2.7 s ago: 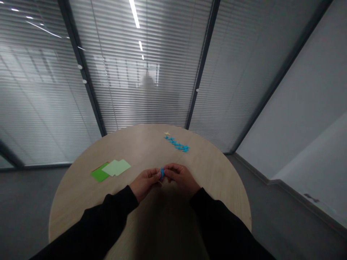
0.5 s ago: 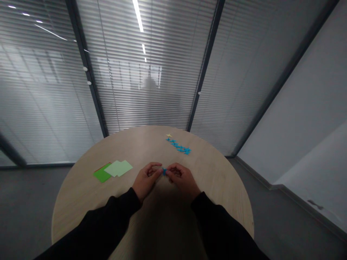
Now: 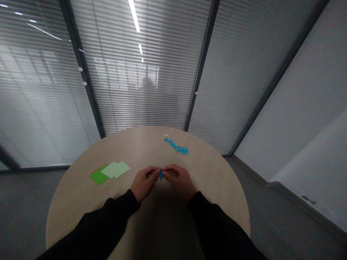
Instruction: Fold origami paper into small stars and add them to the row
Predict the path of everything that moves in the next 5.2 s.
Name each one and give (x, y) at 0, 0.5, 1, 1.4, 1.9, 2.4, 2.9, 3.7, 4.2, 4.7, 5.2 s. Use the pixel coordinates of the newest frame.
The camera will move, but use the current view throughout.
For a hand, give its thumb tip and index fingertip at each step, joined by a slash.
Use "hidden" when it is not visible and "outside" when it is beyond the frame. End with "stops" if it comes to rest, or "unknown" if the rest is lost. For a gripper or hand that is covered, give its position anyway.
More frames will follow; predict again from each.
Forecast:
small blue origami star: (161, 174) (163, 174) (161, 173) (161, 175) (160, 174) (177, 159) (177, 153) stops
left hand: (161, 170)/(163, 172) (162, 174)/(163, 172) (159, 176)/(160, 167) (159, 177)/(161, 171) (161, 172)/(160, 174) (157, 169)/(157, 168) (157, 171)/(159, 172) (157, 173)/(161, 175) (156, 176)/(159, 171) (158, 181)/(158, 170) (158, 182)/(159, 172)
right hand: (162, 173)/(163, 171) (164, 172)/(164, 173) (164, 170)/(163, 171) (162, 174)/(163, 175) (162, 174)/(162, 175) (180, 158)/(179, 159) (180, 153)/(180, 154) (182, 153)/(181, 154) (163, 179)/(164, 168) (161, 181)/(164, 168) (162, 182)/(164, 169)

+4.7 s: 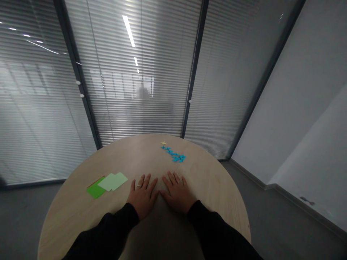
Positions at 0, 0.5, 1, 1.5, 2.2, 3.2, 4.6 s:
light green paper sheet: (117, 181) (117, 181) (108, 180) (109, 179) (159, 180) (156, 180) (159, 185)
left hand: (157, 191)/(157, 179) (157, 192)/(158, 182) (130, 179)/(127, 174) (124, 179)/(124, 182) (152, 180)/(154, 180) (159, 184)/(157, 174) (159, 185)/(159, 179)
right hand: (160, 191)/(163, 177) (161, 192)/(163, 178) (166, 186)/(163, 181) (166, 186)/(163, 182) (164, 181)/(164, 171) (162, 183)/(162, 183) (161, 182)/(160, 181)

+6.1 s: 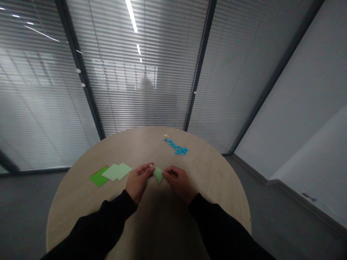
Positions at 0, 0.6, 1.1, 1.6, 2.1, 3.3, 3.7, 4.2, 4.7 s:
light green paper sheet: (158, 174) (156, 174) (155, 172) (156, 169) (157, 169) (160, 165) (161, 166) (160, 166) (161, 178)
left hand: (154, 167)/(153, 164) (152, 165)/(153, 167) (156, 165)/(153, 175) (158, 166)/(156, 173) (160, 168)/(160, 175) (160, 170)/(158, 179) (162, 172)/(161, 180) (158, 169)/(159, 178) (158, 170)/(158, 166)
right hand: (163, 173)/(164, 175) (162, 173)/(163, 176) (160, 171)/(161, 176) (161, 170)/(161, 174) (163, 169)/(164, 173) (165, 168)/(165, 171) (167, 167)/(167, 171) (166, 172)/(162, 163) (162, 174)/(164, 176)

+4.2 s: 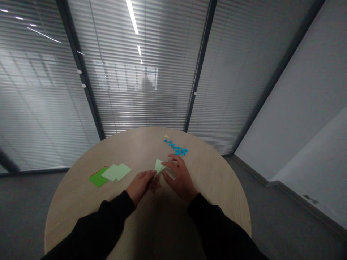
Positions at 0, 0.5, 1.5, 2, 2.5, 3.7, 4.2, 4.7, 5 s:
light green paper sheet: (159, 167) (160, 178) (155, 177) (153, 174) (158, 170) (156, 168) (157, 169) (152, 174) (153, 172)
left hand: (157, 170)/(158, 179) (158, 171)/(157, 166) (153, 165)/(153, 168) (150, 163)/(151, 166) (157, 167)/(154, 162) (154, 167)/(151, 161) (155, 167)/(152, 161) (148, 164)/(150, 169) (150, 163)/(152, 168)
right hand: (165, 173)/(162, 164) (161, 174)/(163, 176) (158, 175)/(159, 177) (158, 174)/(157, 179) (161, 171)/(162, 175) (162, 172)/(162, 174) (162, 172)/(163, 175) (156, 176)/(157, 180) (156, 176)/(159, 180)

